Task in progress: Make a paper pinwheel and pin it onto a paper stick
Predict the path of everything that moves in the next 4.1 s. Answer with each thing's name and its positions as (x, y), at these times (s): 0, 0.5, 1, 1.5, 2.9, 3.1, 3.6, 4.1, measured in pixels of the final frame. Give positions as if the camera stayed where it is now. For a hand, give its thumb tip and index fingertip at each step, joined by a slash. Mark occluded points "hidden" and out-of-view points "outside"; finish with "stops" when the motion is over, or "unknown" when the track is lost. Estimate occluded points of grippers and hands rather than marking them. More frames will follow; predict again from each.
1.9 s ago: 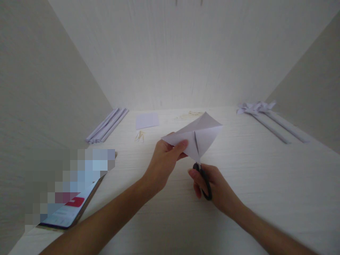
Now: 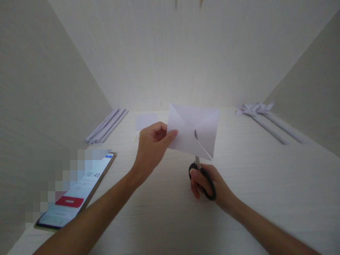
creased white paper square: (193, 130) (198, 135) (171, 113) (170, 114) (177, 119) stops
left hand: (178, 131)/(175, 137) (196, 155)/(195, 158) (182, 132)/(180, 130) (179, 131)/(178, 130) (185, 137)/(184, 134) stops
right hand: (187, 170)/(196, 187) (194, 163)/(195, 183) (187, 168)/(195, 187) (181, 177)/(193, 189) (182, 174)/(192, 187) stops

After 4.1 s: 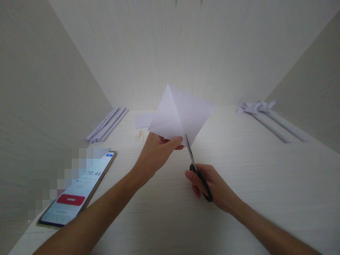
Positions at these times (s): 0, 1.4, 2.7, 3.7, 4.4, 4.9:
creased white paper square: (179, 116) (179, 118) (182, 124) (190, 131) stops
left hand: (186, 137)/(186, 134) (186, 138)/(185, 133) (189, 142)/(188, 140) (191, 150)/(191, 153) stops
right hand: (182, 172)/(195, 187) (182, 173)/(197, 188) (183, 171)/(196, 186) (184, 169)/(191, 180) (184, 169)/(193, 184) (183, 169)/(192, 186)

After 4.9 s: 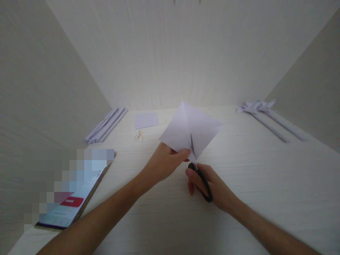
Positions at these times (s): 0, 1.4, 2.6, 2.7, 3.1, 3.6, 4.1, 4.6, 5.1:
left hand: (190, 150)/(190, 152) (189, 151)/(190, 153) (186, 143)/(187, 142) stops

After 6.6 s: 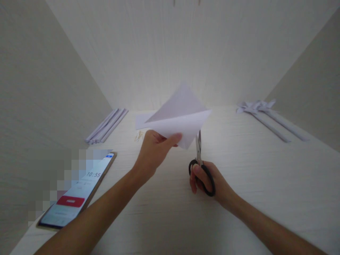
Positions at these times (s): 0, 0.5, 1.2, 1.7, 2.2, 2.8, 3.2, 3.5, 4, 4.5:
black-handled scissors: (199, 160) (193, 166) stops
left hand: (183, 135)/(183, 138) (182, 132)/(181, 135) (184, 134)/(183, 141) (183, 134)/(183, 142) (184, 134)/(185, 142) (184, 135)/(183, 146) (184, 135)/(184, 146) (183, 135)/(184, 146) (184, 135)/(184, 146) (184, 135)/(185, 144)
right hand: (191, 165)/(194, 183) (181, 176)/(191, 189) (180, 175)/(191, 186) stops

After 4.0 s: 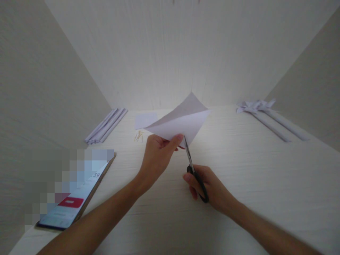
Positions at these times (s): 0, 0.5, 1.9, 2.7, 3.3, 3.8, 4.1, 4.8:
creased white paper square: (181, 118) (181, 119) (180, 118) (179, 118) (179, 118) (187, 128) (190, 130) (191, 130)
left hand: (183, 135)/(183, 147) (183, 135)/(184, 144) (183, 136)/(184, 144) (183, 135)/(184, 143) (184, 136)/(184, 144) (189, 142)/(188, 152) (190, 145)/(189, 155) (191, 146)/(190, 154)

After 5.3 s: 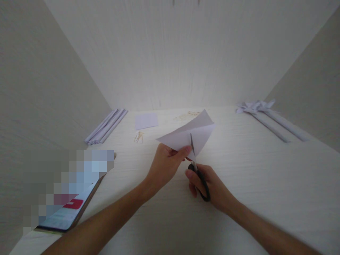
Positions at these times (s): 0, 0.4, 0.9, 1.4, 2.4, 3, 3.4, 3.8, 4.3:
left hand: (191, 147)/(190, 155) (190, 147)/(189, 155) (191, 147)/(190, 153) (191, 147)/(190, 154) (191, 147)/(190, 154) (191, 147)/(189, 154) (191, 147)/(189, 153) (191, 147)/(189, 153) (181, 135)/(179, 138)

